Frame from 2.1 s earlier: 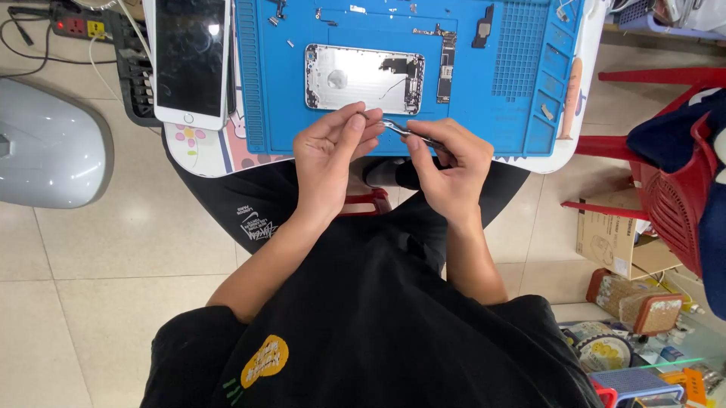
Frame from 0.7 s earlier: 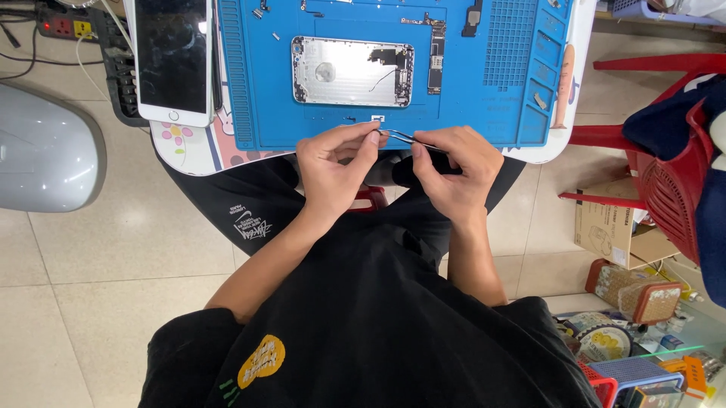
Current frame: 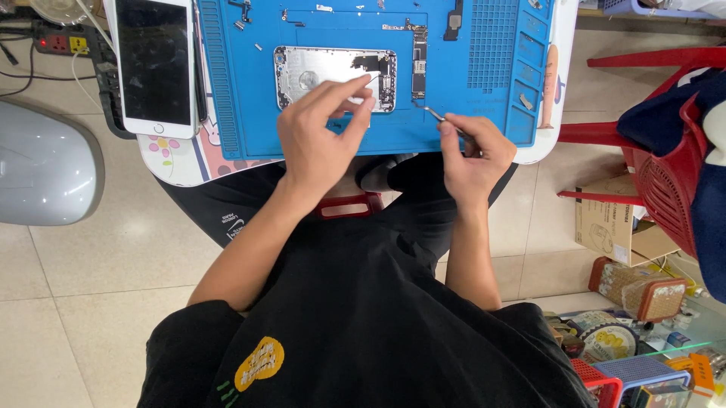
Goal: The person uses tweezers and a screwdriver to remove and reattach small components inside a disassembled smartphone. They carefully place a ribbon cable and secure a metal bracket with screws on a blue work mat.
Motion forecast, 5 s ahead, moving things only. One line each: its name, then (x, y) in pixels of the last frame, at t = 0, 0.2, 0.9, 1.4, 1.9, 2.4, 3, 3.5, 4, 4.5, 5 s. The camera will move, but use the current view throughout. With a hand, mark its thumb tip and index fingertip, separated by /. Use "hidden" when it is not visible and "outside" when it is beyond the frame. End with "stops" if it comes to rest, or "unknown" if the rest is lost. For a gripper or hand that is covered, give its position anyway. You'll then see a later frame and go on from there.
silver phone housing: (335, 77) (335, 77) (335, 77) (335, 77) (335, 79) (340, 68) (341, 100) (360, 102) (349, 112) stops
curved metal tweezers: (456, 128) (467, 117) (459, 113) (457, 114) (460, 119) (458, 124) (460, 128) (491, 43) (394, 48) (382, 53) (382, 56)
black ribbon cable assembly: (373, 63) (370, 64) (290, 78) (261, 95) (238, 107) stops
left hand: (368, 98)/(372, 79) (374, 73)/(366, 46) (269, 72)/(260, 77) (264, 63)/(267, 62) (363, 39)/(364, 54) (377, 19)/(379, 21) (302, 34)/(333, 15) (352, 25)/(375, 7) (343, 46)/(363, 32) (356, 47)/(366, 38) (353, 47)/(365, 38)
right hand: (446, 120)/(446, 117) (462, 110)/(462, 105) (458, 109)/(458, 106) (455, 112)/(456, 107) (452, 113)/(452, 108) (455, 118)/(452, 115) (454, 123)/(454, 116) (478, 31)/(476, 24) (406, 48)/(402, 53) (400, 47)/(391, 58) (401, 55)/(395, 60)

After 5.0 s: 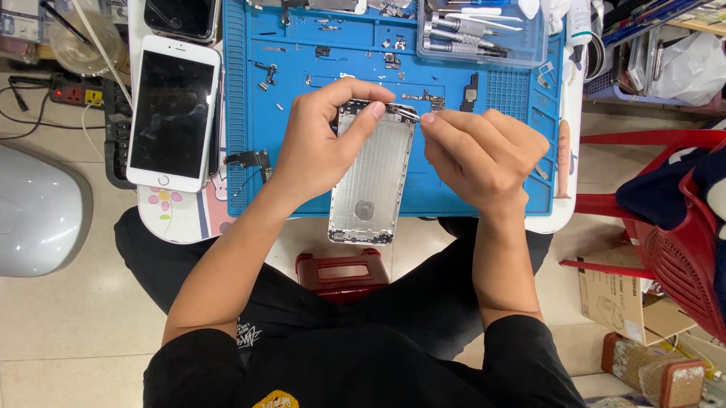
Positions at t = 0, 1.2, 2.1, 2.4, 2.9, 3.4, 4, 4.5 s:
curved metal tweezers: (412, 116) (410, 116) (402, 113) (404, 114) (413, 118) (411, 121) (489, 117) (535, 124)
left hand: (381, 105)/(394, 98) (379, 106)/(394, 102) (374, 104)/(388, 101) (377, 104)/(389, 100) (381, 109)/(389, 82) (375, 117)/(389, 84) (370, 106)/(380, 82) (367, 107)/(370, 93)
right hand: (431, 115)/(425, 120) (433, 118)/(425, 124) (415, 119)/(417, 118) (420, 119)/(420, 120) (426, 121)/(430, 121) (424, 127)/(428, 132) (484, 110)/(501, 92) (534, 127)/(545, 112)

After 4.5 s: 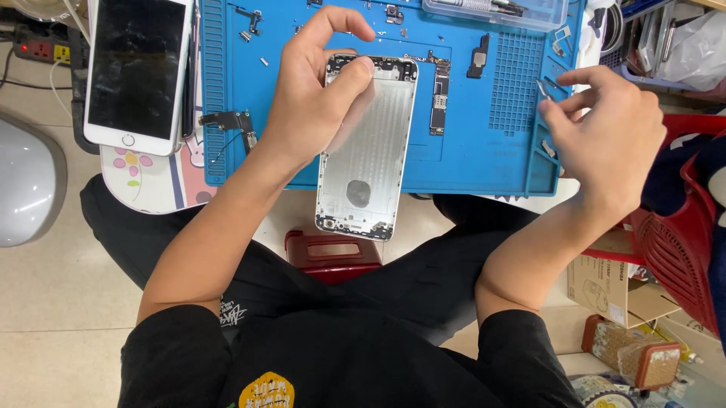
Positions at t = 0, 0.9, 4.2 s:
silver phone housing: (366, 146) (371, 159) (261, 83)
curved metal tweezers: (548, 96) (514, 136) (514, 136)
black ribbon cable assembly: (230, 121) (230, 121) (276, 231)
left hand: (366, 63)/(371, 45) (383, 96)/(382, 106) outside/(193, 30)
right hand: (546, 99)/(559, 83) (528, 66)/(507, 77) (319, 200)/(328, 206)

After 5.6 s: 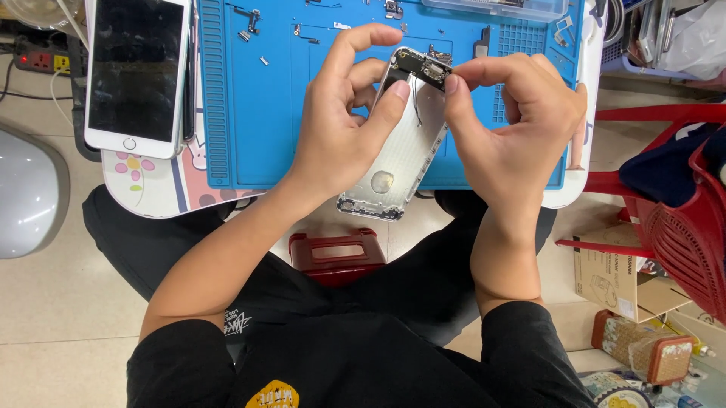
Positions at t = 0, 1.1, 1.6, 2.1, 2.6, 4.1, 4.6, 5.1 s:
silver phone housing: (397, 138) (381, 129) (377, 136) (377, 136) (365, 140) (361, 141) stops
black ribbon cable assembly: (415, 70) (391, 60) (380, 66) (371, 77) (359, 86) (360, 79) (365, 83) (358, 78)
left hand: (404, 84)/(398, 48) (367, 66)/(374, 48) (395, 73)/(399, 47) (400, 91)/(409, 56) (392, 77)/(399, 73) (375, 86)/(390, 69) (374, 84)/(400, 65) (371, 76)/(400, 65)
right hand: (454, 73)/(454, 87) (425, 73)/(439, 75) (426, 71)/(423, 70) (421, 70)/(415, 72) (406, 77)/(412, 80) (414, 78)/(401, 83) (413, 76)/(400, 79) (408, 75)/(396, 77)

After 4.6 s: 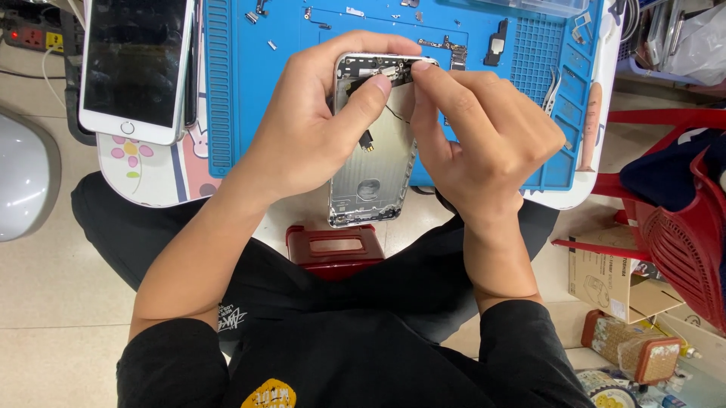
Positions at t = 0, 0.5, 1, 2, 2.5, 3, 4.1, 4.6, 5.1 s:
silver phone housing: (377, 139) (372, 139) (366, 138) (393, 148) (398, 161) (391, 157) (400, 148) (386, 139) (386, 136)
black ribbon cable assembly: (380, 75) (374, 69) (370, 72) (391, 89) (396, 108) (396, 105) (415, 92) (408, 84) (402, 78)
left hand: (391, 77)/(418, 57) (389, 68)/(419, 57) (387, 67)/(414, 68) (410, 90)/(429, 86) (423, 111)/(440, 105) (418, 107)/(426, 110) (394, 83)/(425, 83) (381, 70)/(406, 74) (404, 87)/(409, 76)
right hand: (431, 70)/(418, 73) (426, 68)/(414, 71) (418, 75)/(411, 78) (442, 90)/(440, 79) (446, 100)/(452, 105) (442, 89)/(438, 98) (451, 90)/(445, 106) (429, 113)/(437, 89) (432, 95)/(435, 82)

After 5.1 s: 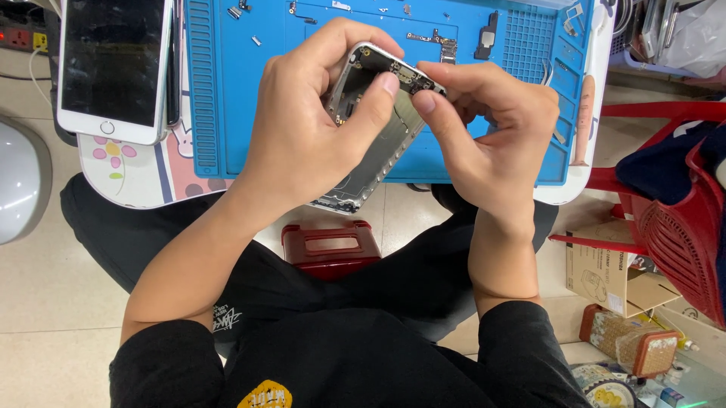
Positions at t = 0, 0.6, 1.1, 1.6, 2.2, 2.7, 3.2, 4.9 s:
silver phone housing: (374, 130) (372, 137) (363, 128) (388, 66) (366, 95) (370, 90) stops
curved metal tweezers: (547, 73) (547, 73) (547, 73) (547, 73) (547, 73) (558, 112) (565, 102) (289, 180)
black ribbon cable assembly: (389, 70) (382, 73) (380, 61) (440, 34) (409, 74) stops
left hand: (390, 80)/(395, 68) (398, 83)/(380, 90) (396, 76)/(390, 15) (391, 112)/(397, 37) (369, 143)/(383, 100) (371, 130)/(382, 102) (381, 122)/(384, 86) unknown
right hand: (421, 88)/(423, 74) (423, 96)/(420, 77) (434, 70)/(418, 65) (468, 61)/(470, 35) (535, 87)/(553, 103) (538, 94)/(556, 88) (545, 89)/(557, 95) (329, 155)/(330, 155)

